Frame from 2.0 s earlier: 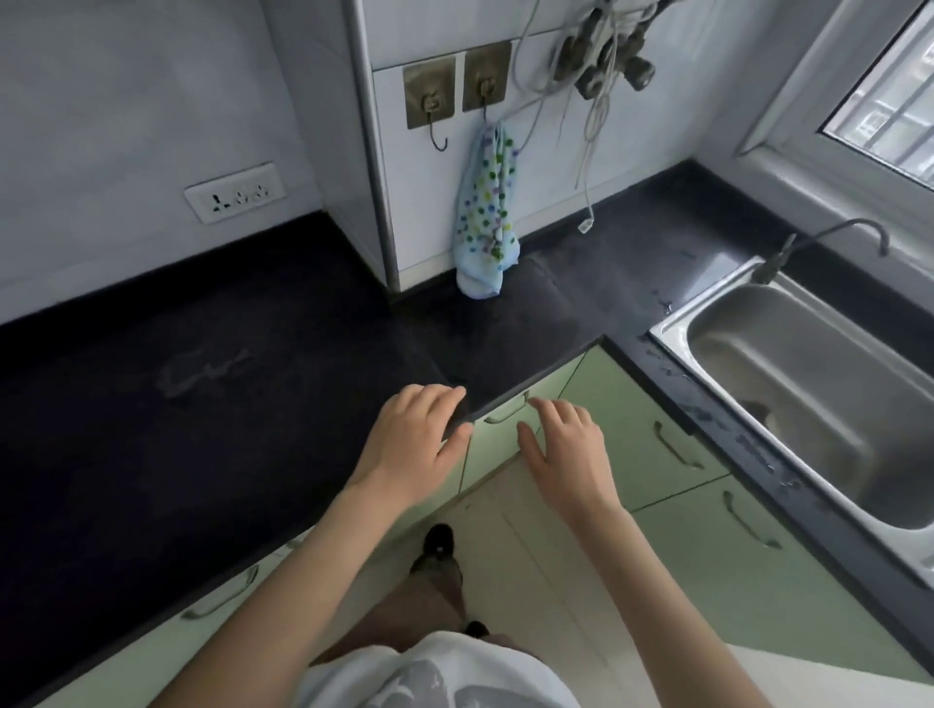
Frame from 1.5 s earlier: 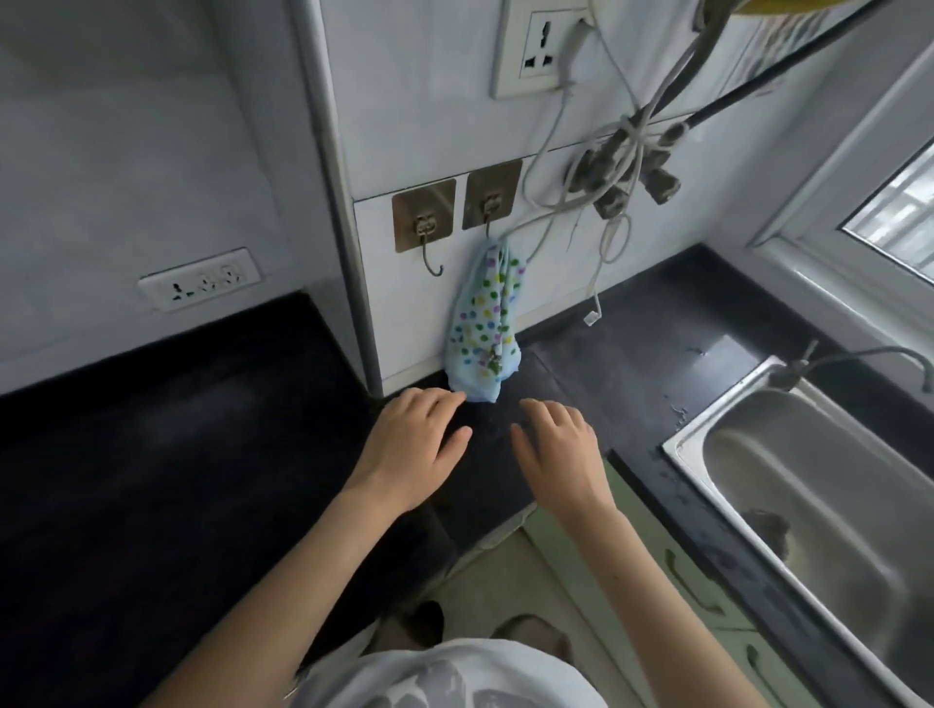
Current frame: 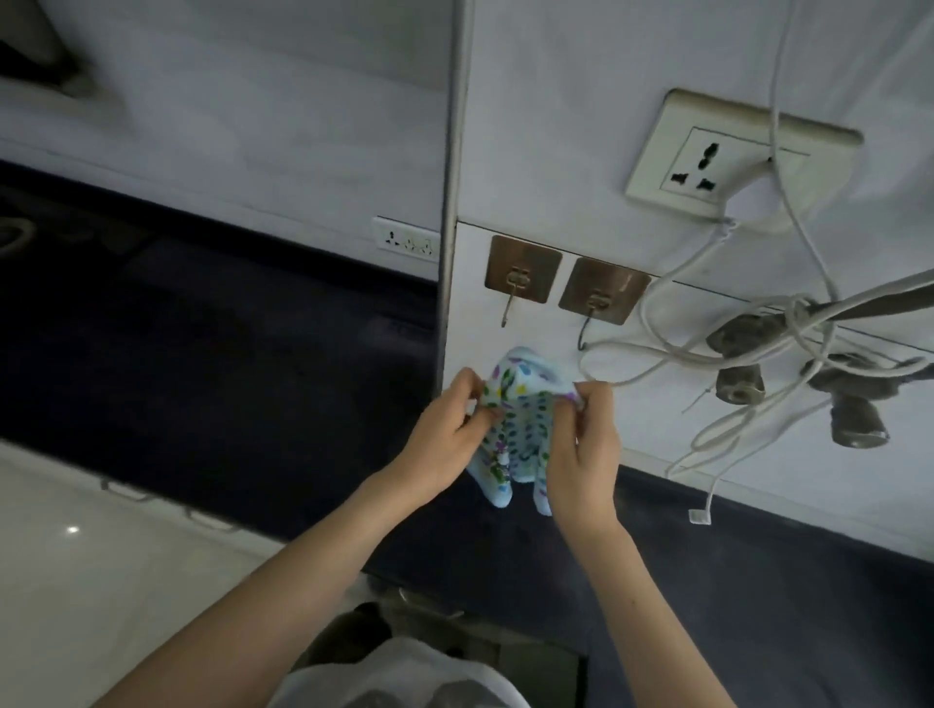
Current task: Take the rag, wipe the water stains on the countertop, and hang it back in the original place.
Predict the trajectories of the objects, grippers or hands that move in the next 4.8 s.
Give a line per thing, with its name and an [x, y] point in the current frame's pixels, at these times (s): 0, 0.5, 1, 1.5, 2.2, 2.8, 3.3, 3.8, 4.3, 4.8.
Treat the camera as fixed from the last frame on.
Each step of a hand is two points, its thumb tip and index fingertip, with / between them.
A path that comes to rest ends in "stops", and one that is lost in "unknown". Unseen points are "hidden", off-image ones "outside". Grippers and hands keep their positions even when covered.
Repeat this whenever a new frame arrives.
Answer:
light blue polka-dot rag: [521, 426] [377, 439] [223, 427] [224, 442] [264, 447] [326, 342] [341, 315] [319, 395] [292, 479] [349, 417]
left hand: [497, 404]/[491, 407] [350, 418]/[323, 403] [149, 418]/[135, 406] [172, 392]/[145, 391] [244, 429]/[255, 405] [309, 317]/[314, 298] [327, 295]/[329, 275] [295, 379]/[305, 352] [265, 465]/[285, 428] [330, 394]/[346, 366]
right hand: [564, 398]/[559, 410] [404, 395]/[396, 406] [248, 379]/[224, 372] [272, 396]/[263, 387] [253, 433]/[279, 407] [320, 324]/[332, 298] [334, 296]/[345, 277] [308, 380]/[328, 356] [276, 466]/[305, 435] [344, 397]/[363, 371]

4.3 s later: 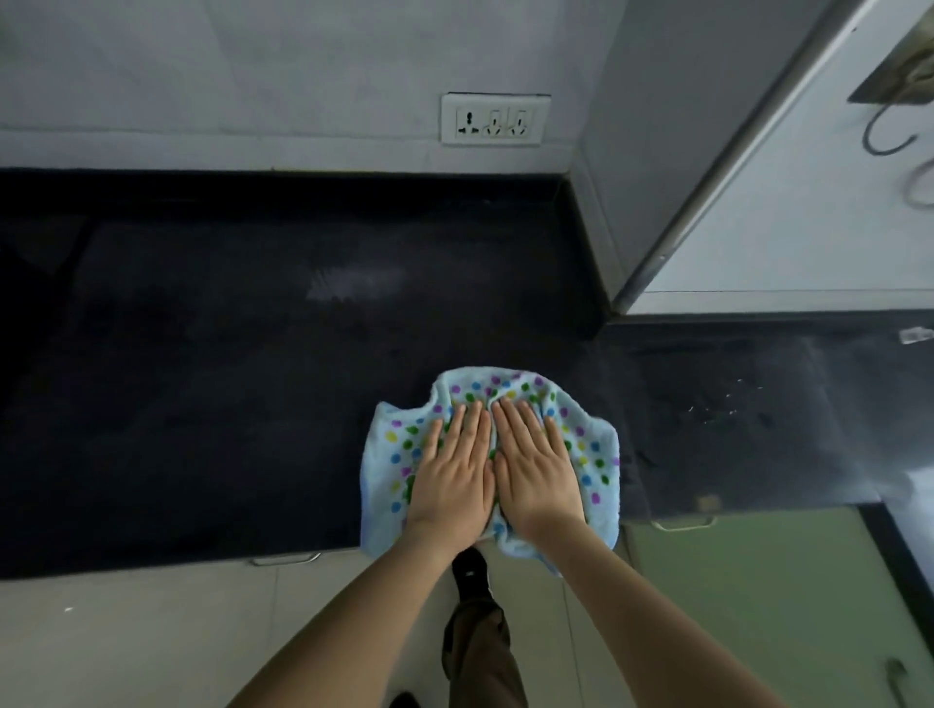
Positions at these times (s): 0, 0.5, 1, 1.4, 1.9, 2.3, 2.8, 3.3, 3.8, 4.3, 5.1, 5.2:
light blue polka-dot rag: [492, 460] [498, 359] [491, 260] [485, 267] [426, 402] [387, 470] [387, 349] [386, 250] [381, 282] [292, 469] [266, 358] [268, 325]
left hand: [491, 457]/[479, 406] [498, 346]/[491, 308] [491, 246]/[484, 217] [482, 249]/[474, 224] [417, 392]/[408, 353] [379, 467]/[368, 425] [380, 336]/[371, 299] [380, 237]/[367, 210] [373, 274]/[361, 245] [278, 468]/[275, 420] [256, 351]/[253, 312] [257, 315]/[253, 279]
right hand: [498, 452]/[501, 405] [504, 346]/[510, 307] [499, 244]/[504, 214] [494, 253]/[499, 223] [429, 387]/[435, 345] [389, 459]/[394, 412] [389, 331]/[391, 295] [388, 233]/[388, 204] [385, 272]/[387, 240] [291, 461]/[301, 410] [270, 342]/[275, 303] [270, 307]/[273, 272]

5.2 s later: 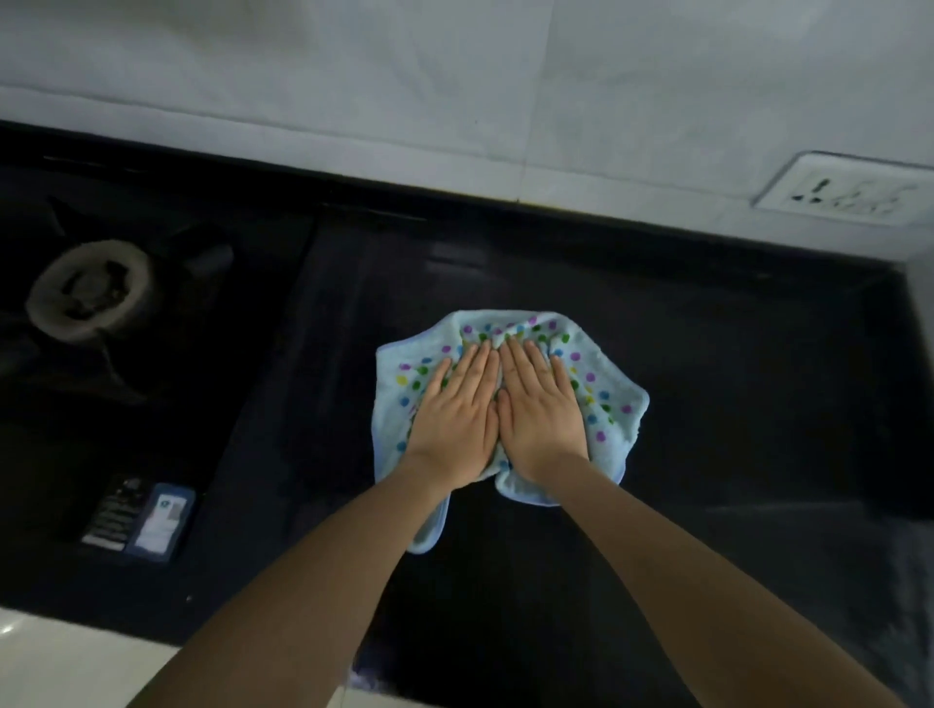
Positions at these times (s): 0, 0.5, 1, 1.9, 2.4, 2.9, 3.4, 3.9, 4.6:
light blue polka-dot rag: [499, 409] [497, 300] [456, 400] [310, 552] [356, 341] [373, 283] [467, 386] [468, 567] [452, 594]
left hand: [493, 399]/[490, 347] [491, 287]/[487, 247] [446, 393]/[449, 345] [291, 547]/[306, 491] [341, 326]/[335, 282] [368, 275]/[350, 225] [461, 375]/[457, 327] [462, 562]/[464, 500] [470, 478]/[477, 443]
right hand: [505, 388]/[510, 340] [502, 280]/[509, 241] [460, 383]/[474, 336] [304, 542]/[330, 483] [351, 315]/[358, 271] [372, 257]/[374, 219] [476, 370]/[481, 325] [474, 567]/[488, 504] [496, 493]/[515, 450]

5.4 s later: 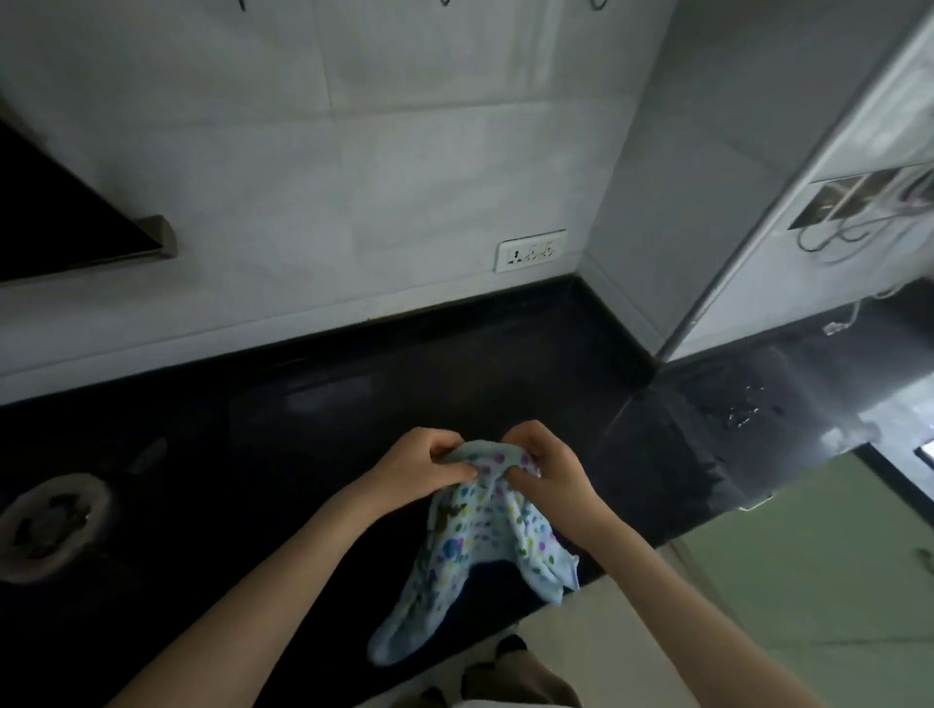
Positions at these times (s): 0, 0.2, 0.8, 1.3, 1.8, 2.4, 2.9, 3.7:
light blue polka-dot rag: [479, 528] [522, 495] [761, 421] [902, 364] [853, 315] [833, 289] [800, 309] [842, 316]
left hand: [481, 472]/[471, 475] [529, 441]/[524, 444] [739, 412]/[722, 371] [843, 383]/[839, 383] [828, 327]/[823, 322] [801, 243]/[811, 256] [776, 255]/[781, 269] [839, 255]/[809, 240]
right hand: [511, 475]/[505, 451] [546, 457]/[541, 438] [804, 333]/[801, 341] outside [889, 250]/[890, 253] [847, 228]/[845, 230] [808, 249]/[793, 252] [851, 241]/[825, 224]

